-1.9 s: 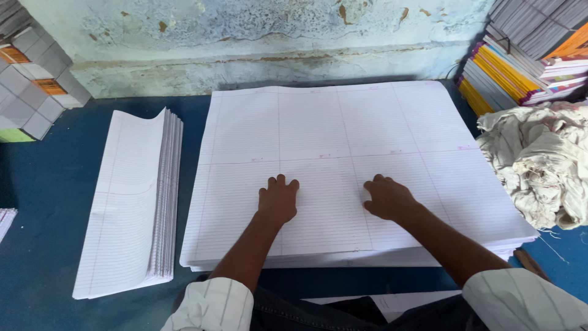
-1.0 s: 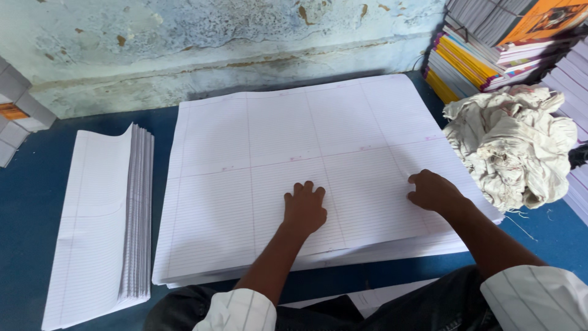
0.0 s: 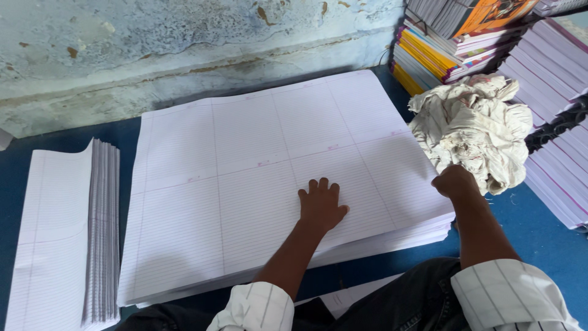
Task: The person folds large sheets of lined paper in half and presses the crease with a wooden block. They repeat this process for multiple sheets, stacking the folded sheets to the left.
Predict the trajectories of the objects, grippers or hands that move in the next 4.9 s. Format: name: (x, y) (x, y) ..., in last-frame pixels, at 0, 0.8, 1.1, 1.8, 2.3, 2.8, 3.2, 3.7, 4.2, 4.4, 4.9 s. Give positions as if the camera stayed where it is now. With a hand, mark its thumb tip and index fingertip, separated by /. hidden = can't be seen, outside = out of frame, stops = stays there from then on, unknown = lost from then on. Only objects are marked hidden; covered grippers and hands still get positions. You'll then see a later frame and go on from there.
left hand: (347, 210)/(333, 189) (366, 204)/(351, 184) (365, 205)/(351, 183) (365, 205)/(352, 183) (375, 202)/(371, 195) (400, 178)/(391, 176) (393, 166)/(392, 168) (374, 152)/(376, 159) (370, 145)/(373, 153) (368, 143)/(370, 151) (369, 134)/(368, 144)
right hand: (434, 184)/(443, 185) (439, 187)/(450, 183) (440, 184)/(445, 181) (446, 179)/(455, 181) (450, 186)/(447, 191) (451, 203)/(463, 220) (437, 208)/(448, 213) (436, 220)/(442, 218) (441, 225)/(437, 220) stops

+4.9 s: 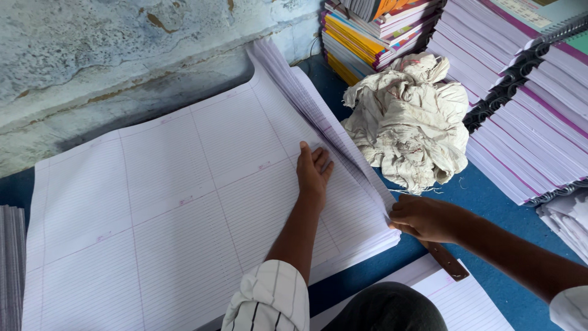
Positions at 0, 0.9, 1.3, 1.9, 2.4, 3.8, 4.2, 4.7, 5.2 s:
left hand: (302, 143)/(309, 149) (338, 148)/(307, 147) (336, 149)/(308, 146) (333, 152)/(313, 146) (336, 158)/(325, 143) (343, 152)/(325, 146) (341, 153)/(326, 146) (336, 154)/(334, 166) (337, 152)/(338, 162)

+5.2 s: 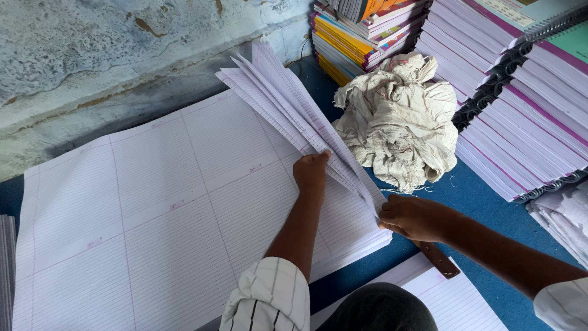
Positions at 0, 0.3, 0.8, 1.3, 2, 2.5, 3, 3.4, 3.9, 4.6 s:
left hand: (329, 153)/(330, 162) (331, 154)/(327, 169) (332, 155)/(324, 151) (327, 152)/(325, 145) (332, 151)/(320, 147) (323, 156)/(322, 168) (317, 153)/(317, 164) (319, 154)/(320, 159) (312, 141)/(295, 142) (313, 140)/(317, 145)
right hand: (384, 231)/(380, 226) (384, 230)/(381, 226) (383, 230)/(379, 225) (385, 230)/(381, 225) (383, 230)/(378, 226) (383, 228)/(381, 226) (357, 192)/(375, 198) (341, 155)/(341, 149) (344, 151)/(345, 160) (335, 159)/(347, 166)

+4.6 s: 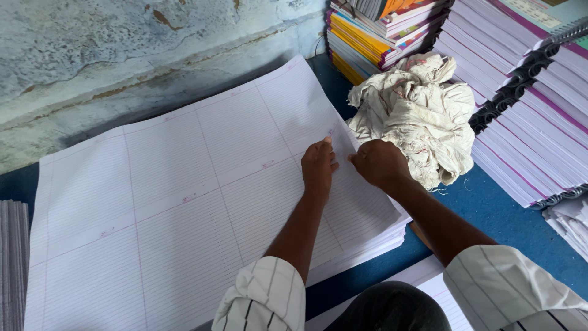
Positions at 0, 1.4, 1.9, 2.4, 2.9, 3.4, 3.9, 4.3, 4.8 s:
bunch of large lined paper sheets: (210, 191) (222, 195) (207, 196) (192, 203) (185, 208) (172, 212) (160, 217) (150, 221) (141, 225)
left hand: (328, 138)/(331, 144) (241, 164)/(241, 172) (201, 193)/(202, 197) (171, 211)/(171, 218) (147, 223)/(145, 230) (124, 233)/(124, 241) (99, 244)/(98, 251) (83, 250)/(80, 257) (67, 258)/(65, 265)
right hand: (350, 158)/(361, 165) (248, 192)/(277, 193) (275, 179)/(288, 157) (256, 191)/(268, 165) (241, 198)/(253, 169) (228, 202)/(240, 172) (214, 206)/(226, 174) (206, 209)/(219, 178) (197, 213)/(208, 180)

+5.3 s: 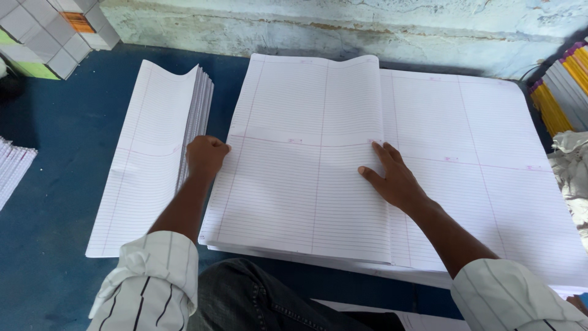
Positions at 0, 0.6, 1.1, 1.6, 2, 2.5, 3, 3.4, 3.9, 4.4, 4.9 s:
left hand: (229, 147)/(225, 152) (229, 150)/(226, 153) (226, 150)/(224, 152) (225, 151)/(224, 152) (222, 151)/(221, 141) (267, 153)/(238, 151) (282, 154)/(302, 137) (327, 164)/(301, 151) (337, 162)/(349, 148) (346, 178)/(346, 152) (347, 179)/(351, 144)
right hand: (362, 169)/(377, 144) (373, 156)/(383, 142) (369, 160)/(383, 142) (363, 167)/(380, 143) (361, 169)/(367, 147) (360, 168)/(366, 148) (361, 170)/(366, 150) (359, 169)/(364, 150) (360, 169)/(364, 148) (399, 169)/(412, 159) (475, 180)/(483, 178)

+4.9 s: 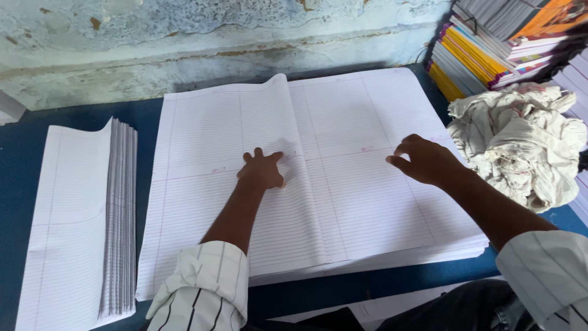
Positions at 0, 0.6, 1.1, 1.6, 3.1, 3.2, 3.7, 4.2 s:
brown wooden block: (513, 262) (513, 262) (513, 262) (513, 262) (501, 188) (488, 180) (402, 161) (332, 163)
right hand: (388, 161)/(397, 157) (464, 176)/(464, 174) (505, 200)/(505, 201) (500, 236)/(500, 235) (495, 193)/(492, 183) (483, 184)/(479, 172) (402, 165)/(394, 151) (337, 167)/(326, 155)

